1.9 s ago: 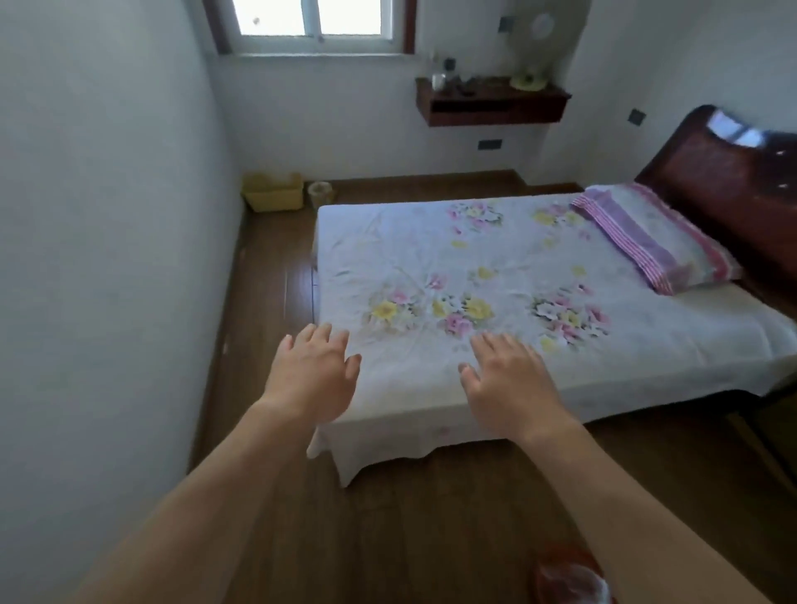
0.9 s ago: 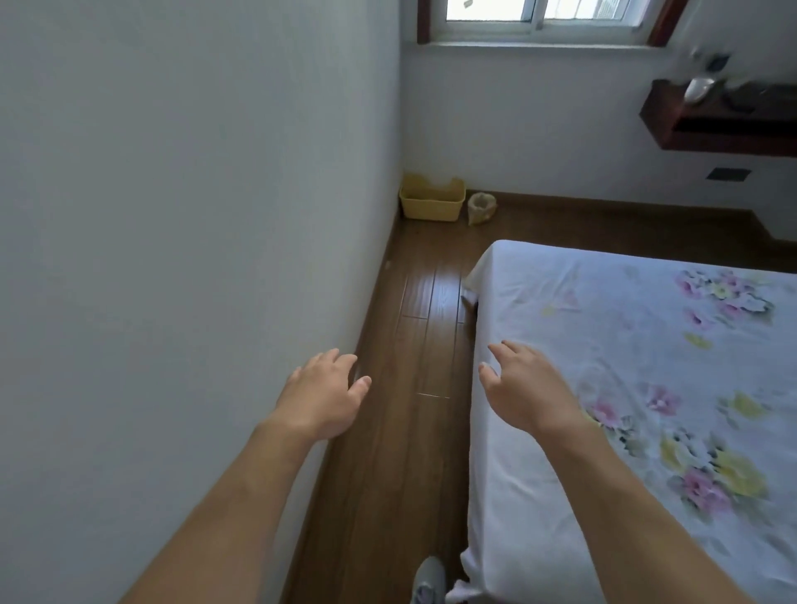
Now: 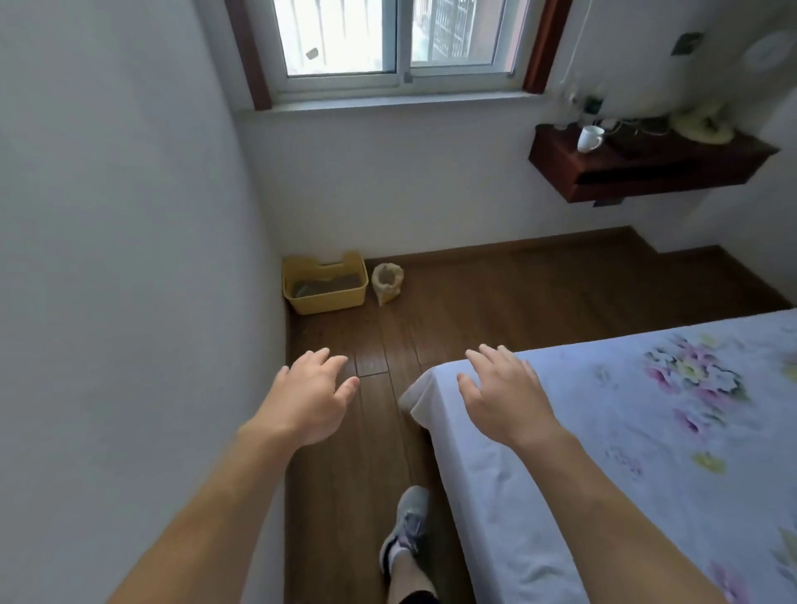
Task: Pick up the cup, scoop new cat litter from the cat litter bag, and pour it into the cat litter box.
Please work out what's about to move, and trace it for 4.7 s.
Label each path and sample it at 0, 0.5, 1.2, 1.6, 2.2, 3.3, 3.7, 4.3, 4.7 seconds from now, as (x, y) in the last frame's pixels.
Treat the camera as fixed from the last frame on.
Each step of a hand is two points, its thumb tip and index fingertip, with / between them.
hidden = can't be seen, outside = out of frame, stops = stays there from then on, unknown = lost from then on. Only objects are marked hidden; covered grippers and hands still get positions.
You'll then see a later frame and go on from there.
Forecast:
white ceramic cup: (589, 138) (589, 138) (589, 138) (589, 138) (589, 138) (597, 93) (536, 81) (421, 105) (393, 121)
left hand: (353, 373)/(345, 352) (389, 190)/(383, 183) (495, 115)/(497, 114) (558, 94)/(560, 94) (578, 137)/(583, 128) (591, 107)/(593, 91) (537, 96)/(532, 76) (431, 116)/(413, 100) (403, 134)/(385, 119)
right hand: (467, 371)/(470, 363) (460, 192)/(463, 190) (542, 137)/(551, 140) (595, 117)/(602, 122) (601, 134)/(605, 140) (611, 100)/(605, 103) (550, 88)/(547, 89) (434, 108)/(433, 112) (404, 119)/(405, 123)

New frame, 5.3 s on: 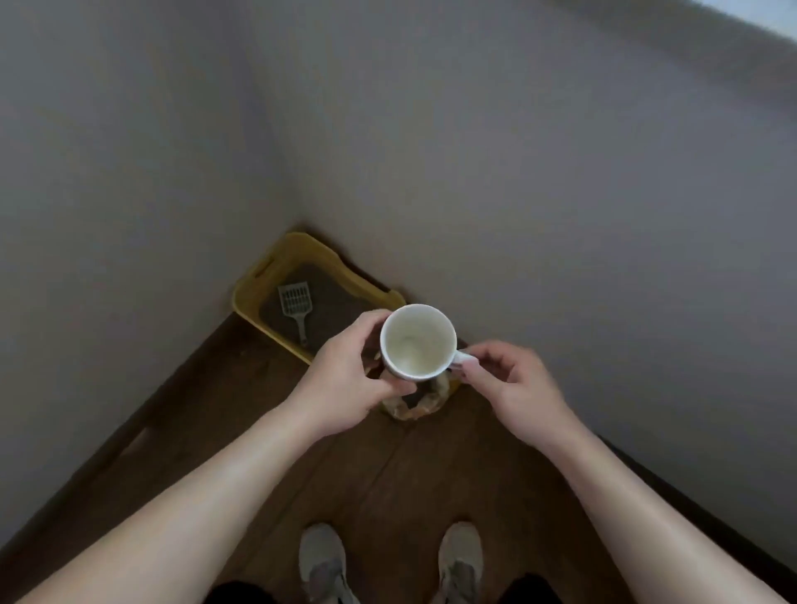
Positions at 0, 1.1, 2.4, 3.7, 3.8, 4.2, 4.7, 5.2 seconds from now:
white ceramic cup: (418, 342) (413, 382) (415, 377) hidden hidden (414, 389) stops
left hand: (418, 383)/(406, 314) (410, 401)/(404, 366) (399, 397)/(387, 366) (415, 393)/(423, 369) (415, 395)/(423, 370) (402, 391)/(408, 364) (391, 387)/(392, 358) (379, 393)/(383, 368)
right hand: (458, 353)/(446, 358) (436, 392)/(430, 392) (418, 388)/(419, 387) (420, 394)/(420, 397) (419, 394)/(418, 396) (422, 393)/(420, 396) (428, 393)/(427, 396) (437, 394)/(434, 396)

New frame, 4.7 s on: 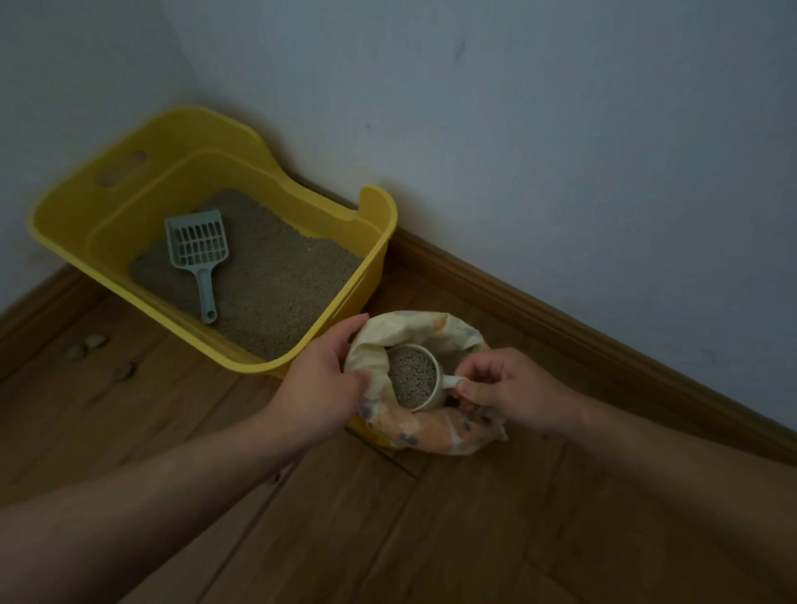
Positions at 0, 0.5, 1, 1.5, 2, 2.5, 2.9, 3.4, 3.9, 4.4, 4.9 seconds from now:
white ceramic cup: (413, 377) (424, 375) (420, 374) (408, 369) (394, 368) (274, 309) (172, 264) (210, 243) (229, 255) (215, 242) (216, 235)
left hand: (368, 372)/(367, 307) (343, 393)/(350, 332) (355, 411)/(328, 339) (388, 430)/(378, 324) (386, 433)/(391, 330) (268, 385)/(262, 259) (166, 316)/(159, 213) (202, 284)/(193, 213) (197, 248)/(192, 224) (210, 266)/(207, 226) (190, 220)/(215, 239)
right hand: (456, 386)/(455, 393) (478, 386)/(472, 392) (475, 385)/(469, 392) (467, 380)/(462, 388) (472, 382)/(455, 386) (376, 313)/(332, 306) (278, 259)/(237, 244) (285, 234)/(268, 206) (292, 256)/(287, 221) (278, 232)/(273, 228) (277, 218)/(271, 234)

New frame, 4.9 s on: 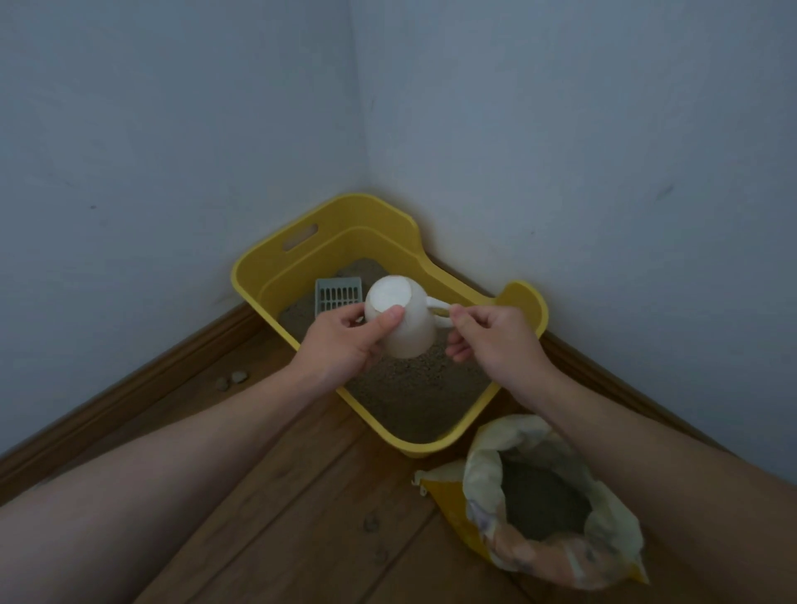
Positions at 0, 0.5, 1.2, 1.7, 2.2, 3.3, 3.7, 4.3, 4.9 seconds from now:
white ceramic cup: (401, 316) (404, 327) (411, 343) (455, 177) hidden hidden hidden hidden hidden
left hand: (397, 306)/(395, 318) (387, 312)/(376, 299) (394, 406)/(392, 319) (415, 238)/outside unknown
right hand: (453, 308)/(442, 320) (453, 344)/(448, 315) (475, 355)/(465, 335) (643, 128)/outside unknown

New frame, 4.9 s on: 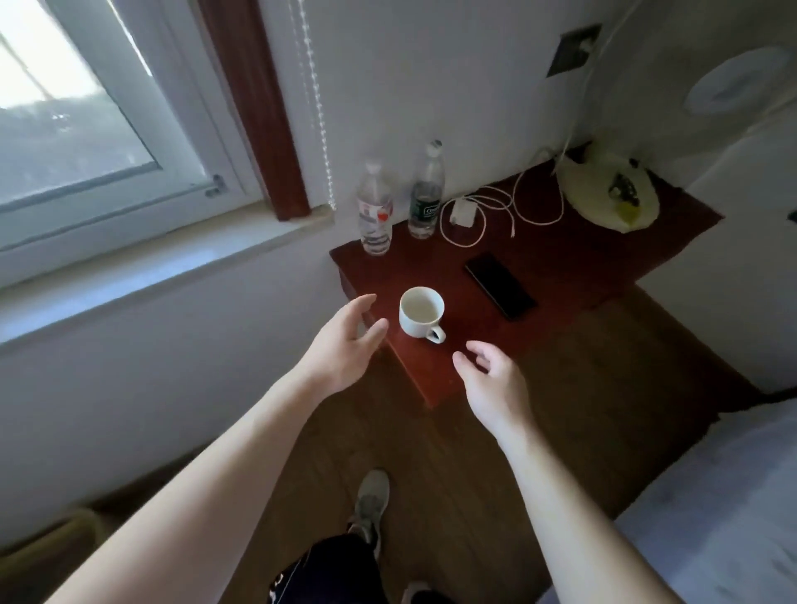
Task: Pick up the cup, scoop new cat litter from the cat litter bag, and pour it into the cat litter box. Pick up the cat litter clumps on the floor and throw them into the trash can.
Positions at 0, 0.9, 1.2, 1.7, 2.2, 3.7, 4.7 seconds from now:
left hand: (386, 317)/(374, 293) outside outside outside outside outside outside
right hand: (460, 349)/(466, 336) outside outside outside outside outside outside

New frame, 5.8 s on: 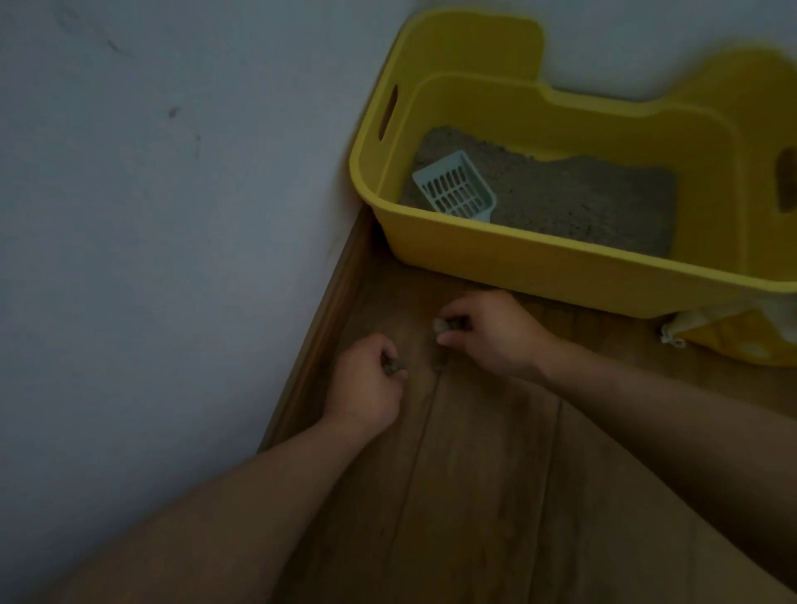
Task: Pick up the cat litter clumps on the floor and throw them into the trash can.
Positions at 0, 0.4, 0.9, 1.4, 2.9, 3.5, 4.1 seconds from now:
pale gray litter clump: (441, 325) (463, 350) (445, 355) (448, 360) hidden hidden hidden
gray litter clump: (392, 366) (415, 363) (418, 359) (423, 368) hidden hidden hidden
left hand: (404, 369)/(401, 362) (425, 368)/(419, 337) (424, 365)/(427, 352) (428, 380)/(435, 366) unknown
right hand: (436, 337)/(434, 315) (457, 365)/(469, 348) (438, 366)/(433, 346) (443, 372)/(445, 360) unknown

